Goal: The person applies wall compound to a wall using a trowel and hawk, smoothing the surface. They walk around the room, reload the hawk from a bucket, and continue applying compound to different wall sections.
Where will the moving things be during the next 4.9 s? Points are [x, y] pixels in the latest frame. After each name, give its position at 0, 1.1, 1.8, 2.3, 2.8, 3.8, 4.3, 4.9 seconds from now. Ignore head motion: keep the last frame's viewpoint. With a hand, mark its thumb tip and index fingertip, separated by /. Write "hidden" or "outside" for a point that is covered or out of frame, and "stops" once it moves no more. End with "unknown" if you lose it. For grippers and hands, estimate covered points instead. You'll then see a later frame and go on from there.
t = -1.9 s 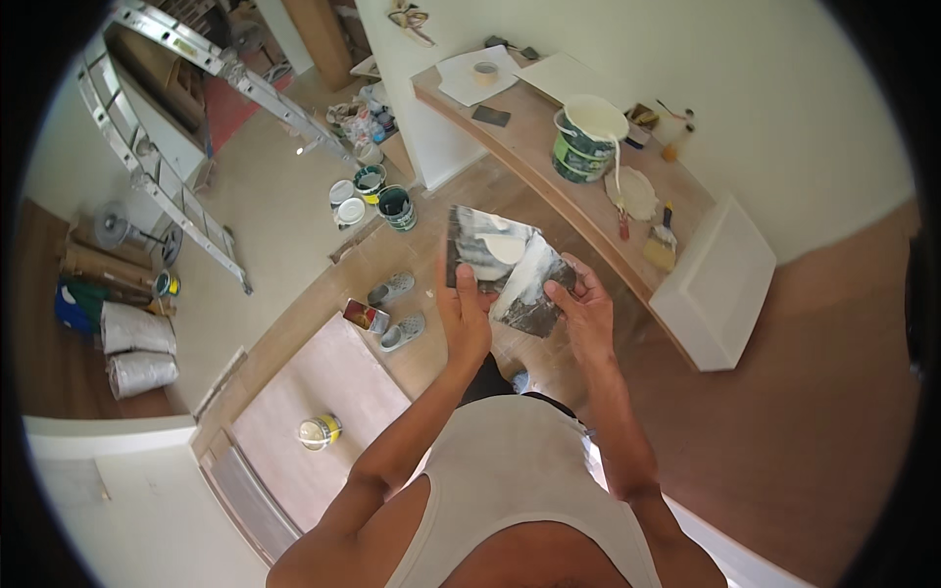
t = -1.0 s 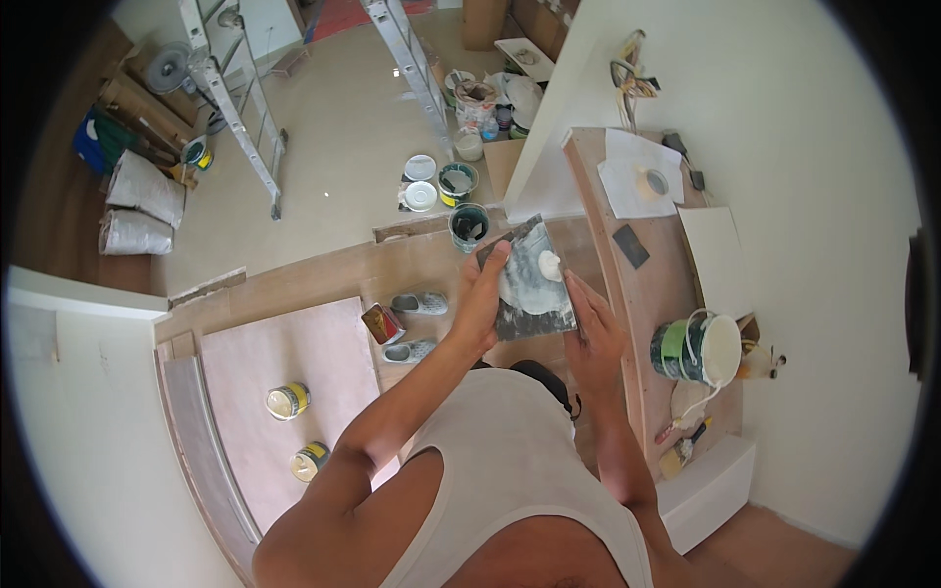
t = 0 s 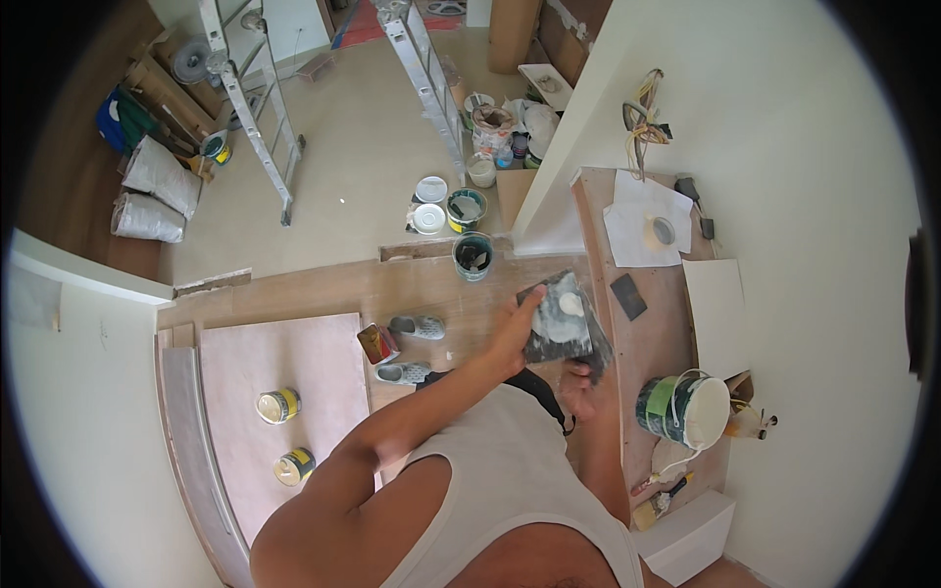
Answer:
wide steel scraper with a central smear of compound: [556, 318] [460, 207] [463, 200] [446, 246] [445, 232] [416, 224] stops
steel scraper with compound along its edge: [595, 353] [472, 182] [470, 191] [481, 204] [484, 219] [495, 189] [491, 194] [462, 196]
green-handled putty knife: [457, 209] [457, 209] [457, 209] [457, 209] [457, 209] [459, 211] [460, 206] [453, 187]
left hand: [544, 288]/[549, 288] [460, 196]/[462, 201] [466, 187]/[470, 190] [432, 226]/[435, 228] [427, 210]/[429, 207] [451, 210]/[452, 207] [456, 206]/[451, 206] [451, 193]/[450, 191]
right hand: [593, 348]/[586, 336] [483, 195]/[481, 190] [479, 194]/[479, 192] [485, 205]/[488, 205] [491, 216]/[497, 220] [501, 192]/[506, 193] [496, 201]/[497, 203] [469, 209]/[469, 202]

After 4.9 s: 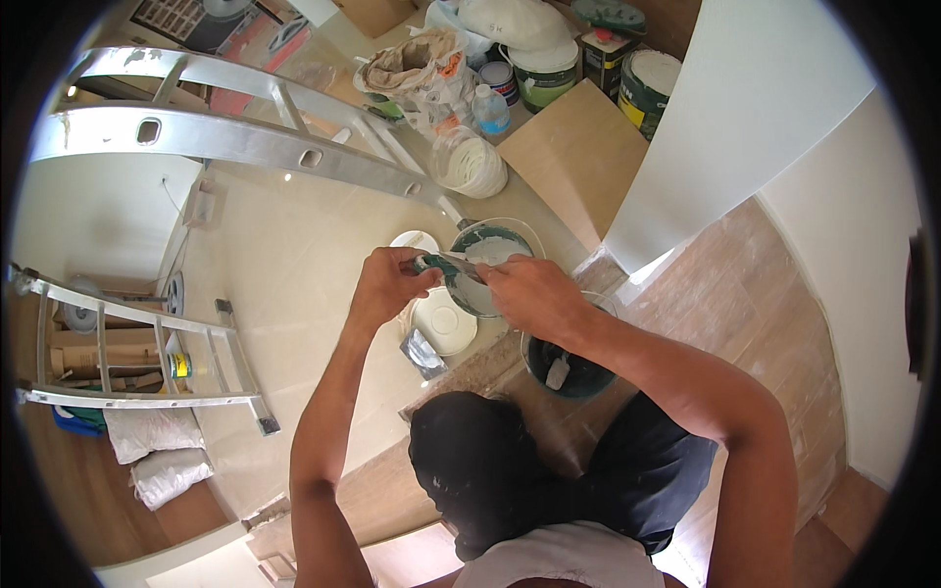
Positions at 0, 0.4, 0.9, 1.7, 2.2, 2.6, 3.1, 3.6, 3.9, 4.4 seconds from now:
steel scraper with compound along its edge: [463, 266] [458, 284] [452, 282] [493, 244] [506, 271] [492, 249] [488, 242] [465, 280] [481, 250] [509, 231]
green-handled putty knife: [428, 265] [430, 265] [425, 267] [445, 279] [430, 267] [440, 260] [446, 266] [442, 268] [451, 276] [455, 279]
left hand: [434, 275]/[431, 267] [431, 275]/[428, 274] [433, 280]/[428, 270] [439, 294]/[443, 268] [426, 282]/[423, 258] [440, 269]/[431, 256] [447, 283]/[438, 257] [444, 282]/[434, 257] [453, 291]/[447, 263] [438, 297]/[446, 273]
right hand: [503, 288]/[490, 268] [493, 302]/[481, 282] [480, 295]/[474, 276] [505, 240]/[512, 223] [523, 261]/[533, 239] [510, 284]/[490, 253] [506, 275]/[484, 243] [503, 309]/[476, 272] [502, 288]/[489, 256] [528, 238]/[526, 207]

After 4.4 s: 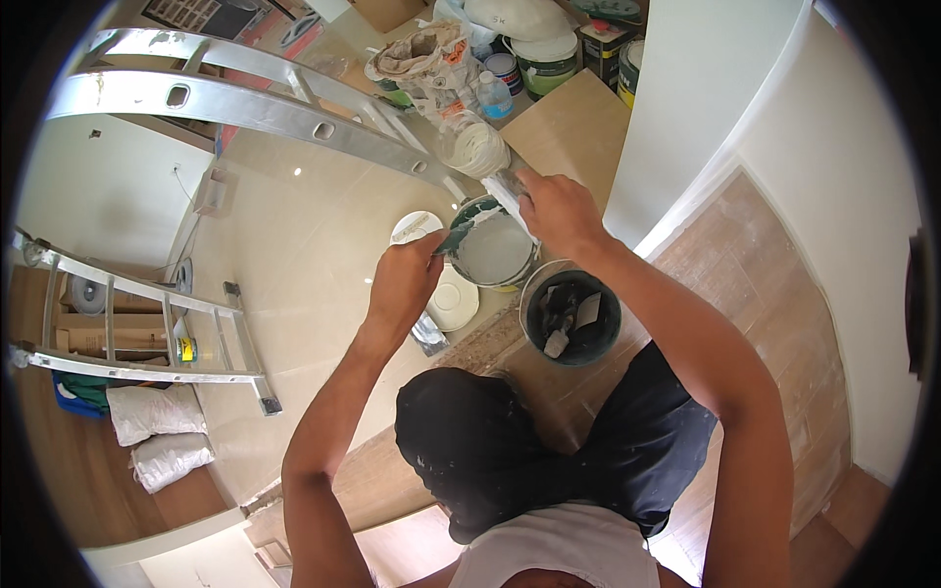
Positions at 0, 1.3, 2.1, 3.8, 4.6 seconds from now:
steel scraper with compound along its edge: [507, 197] [487, 239] [489, 212] [485, 215] [497, 210]
green-handled putty knife: [454, 235] [429, 234] [445, 238] [446, 243] [460, 247]
left hand: [439, 256]/[446, 234] [421, 243]/[428, 240] [430, 250]/[434, 247] [429, 255]/[433, 250] [438, 265]/[438, 241]
right hand: [525, 204]/[523, 176] [497, 225]/[506, 214] [495, 206]/[513, 178] stops

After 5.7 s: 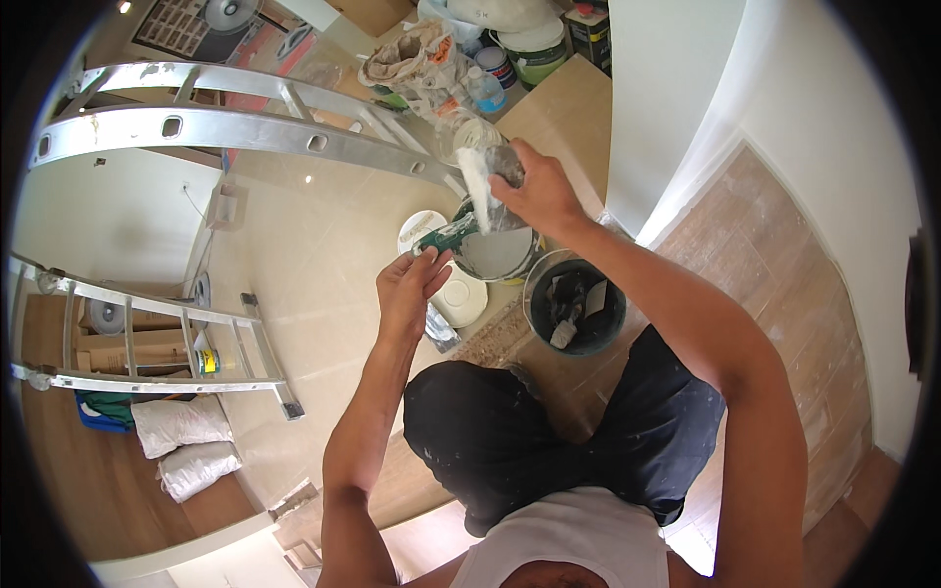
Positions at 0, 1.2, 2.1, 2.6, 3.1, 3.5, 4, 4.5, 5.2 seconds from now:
wide steel scraper with a central smear of compound: [440, 328] [440, 328] [440, 328] [439, 324] [413, 297] [424, 190] [418, 171] [414, 219] [386, 199]
steel scraper with compound along its edge: [491, 187] [491, 205] [515, 185] [512, 184] [533, 156] [492, 171] [481, 133] [489, 136] [483, 154]
green-handled putty knife: [447, 235] [422, 240] [468, 242] stops
left hand: [430, 249]/[437, 249] [400, 263]/[408, 263] [462, 231]/[460, 244] [437, 322]/[418, 314] [394, 295]/[399, 294] [407, 165]/[415, 159] [404, 157]/[418, 154] [407, 153]/[408, 156] [358, 174]/[371, 171]
right hand: [495, 180]/[510, 154] [496, 200]/[510, 159] [521, 177]/[536, 152] [511, 178]/[518, 166] [538, 157]/[527, 166] [499, 161]/[488, 174] [496, 159]/[492, 139] [516, 166]/[476, 139] [517, 179]/[474, 153]

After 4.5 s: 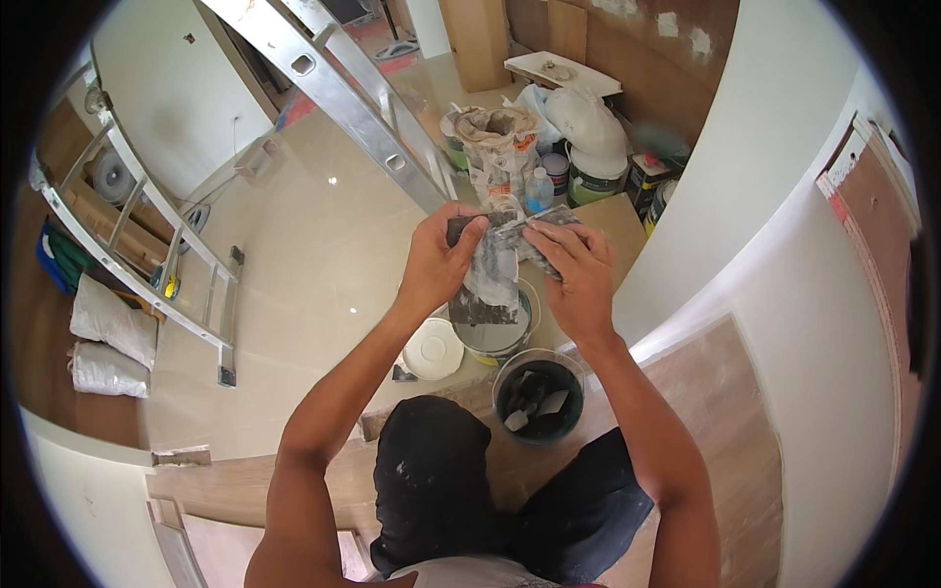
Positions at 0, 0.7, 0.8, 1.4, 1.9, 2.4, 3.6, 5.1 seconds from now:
wide steel scraper with a central smear of compound: [485, 273] [455, 246] [444, 248] [487, 279] [490, 281] [497, 273] [532, 246] [542, 239]
steel scraper with compound along its edge: [545, 237] [534, 248] [534, 258] [519, 273] [534, 275] [525, 236] [543, 229] [554, 228]
white bucket lid with tape label: [422, 290] [422, 290] [422, 290] [422, 290] [422, 290] [422, 290] [414, 296] [398, 280]
left hand: [480, 218]/[477, 219] [425, 210]/[435, 213] [421, 209]/[429, 214] [482, 270]/[483, 263] [488, 277]/[487, 269] [457, 248]/[476, 245] [403, 308]/[394, 317] [370, 314]/[378, 316]
right hand: [552, 269]/[536, 234] [548, 279]/[530, 244] [548, 284]/[526, 253] [543, 277]/[530, 266] [562, 281]/[555, 268] [529, 252]/[533, 245] [545, 262]/[561, 253] [551, 254]/[565, 246]

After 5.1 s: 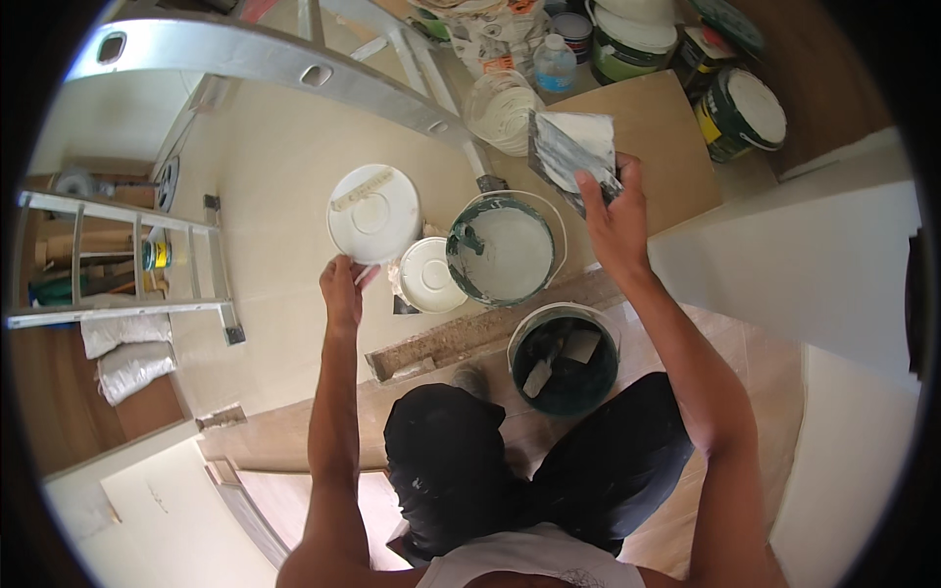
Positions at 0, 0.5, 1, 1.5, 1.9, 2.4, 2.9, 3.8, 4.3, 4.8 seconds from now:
wide steel scraper with a central smear of compound: [570, 162] [576, 153] [571, 152] [512, 359] hidden hidden hidden hidden hidden hidden
steel scraper with compound along its edge: [587, 134] [594, 129] [586, 135] [535, 347] hidden hidden hidden hidden hidden hidden
white bucket lid with tape label: [373, 213] [487, 245] [500, 247] stops
left hand: [352, 253]/[363, 249] [433, 258]/[429, 253] [448, 265]/[433, 253] [429, 446]/[408, 417] [415, 514]/[408, 501] [368, 463]/[353, 440] unknown
right hand: [584, 175]/[604, 159] [586, 170]/[605, 157] [577, 175]/[594, 159] [551, 413]/[592, 374] unknown

